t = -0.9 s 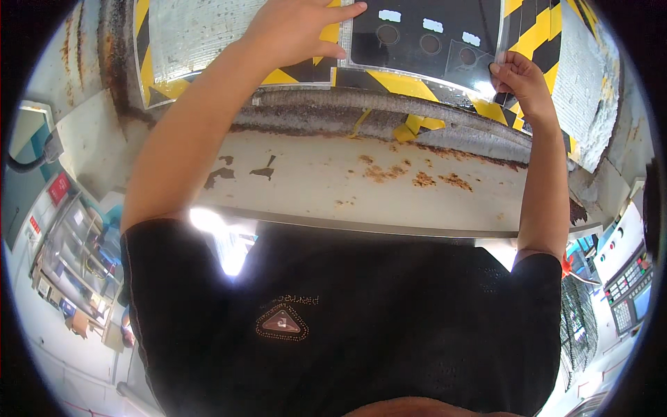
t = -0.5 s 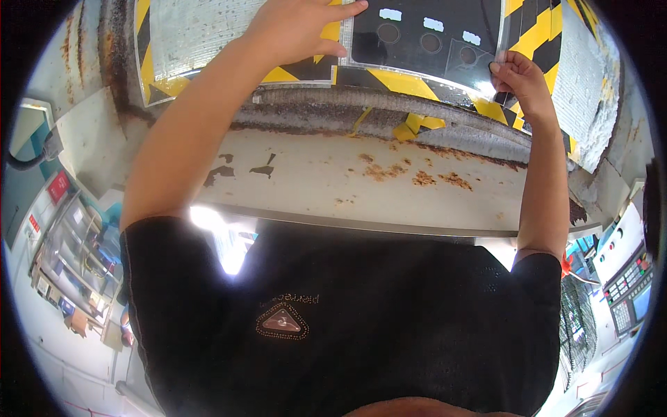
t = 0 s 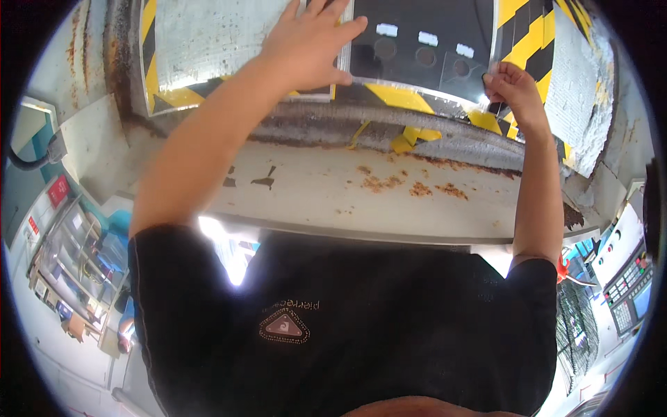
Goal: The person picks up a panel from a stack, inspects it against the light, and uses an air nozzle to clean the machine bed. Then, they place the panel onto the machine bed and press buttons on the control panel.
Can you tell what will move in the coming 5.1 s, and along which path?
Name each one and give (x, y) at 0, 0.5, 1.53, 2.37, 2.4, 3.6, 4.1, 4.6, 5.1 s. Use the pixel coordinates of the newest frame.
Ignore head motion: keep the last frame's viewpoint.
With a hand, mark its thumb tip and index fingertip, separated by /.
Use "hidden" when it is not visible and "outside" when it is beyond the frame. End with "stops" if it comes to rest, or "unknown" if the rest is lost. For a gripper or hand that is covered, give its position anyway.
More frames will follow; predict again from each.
black glass panel with white labels: (423, 34) (426, 14) (425, 13) (422, 49) (421, 49) (418, 44) (420, 38) (423, 15) (423, 15)
left hand: (349, 68)/(371, 19) (343, 81)/(364, 20) (341, 81)/(365, 17) (330, 69)/(369, 16) (330, 70)/(369, 17) (329, 66)/(366, 17) (334, 70)/(365, 15) (334, 71)/(366, 19) unknown
right hand: (487, 77)/(487, 72) (484, 82)/(484, 78) (485, 77)/(491, 72) (480, 82)/(504, 45) (476, 80)/(503, 48) (471, 81)/(491, 45) (470, 77)/(492, 44) (471, 86)/(496, 48) (471, 83)/(496, 46)

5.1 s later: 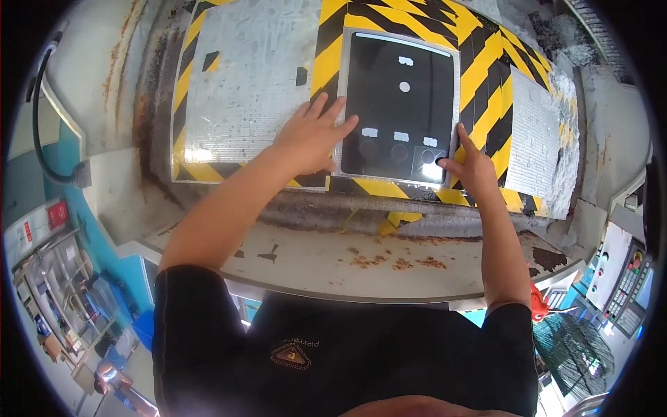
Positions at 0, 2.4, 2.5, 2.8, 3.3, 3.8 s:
black glass panel with white labels: (401, 109) (404, 127) (402, 127) (400, 123) (386, 123) (386, 123)
right hand: (442, 164)/(462, 126) (442, 163)/(462, 127) (443, 162)/(462, 126) (440, 160)/(461, 124) (480, 190)/(493, 150) (558, 323)/(565, 314)

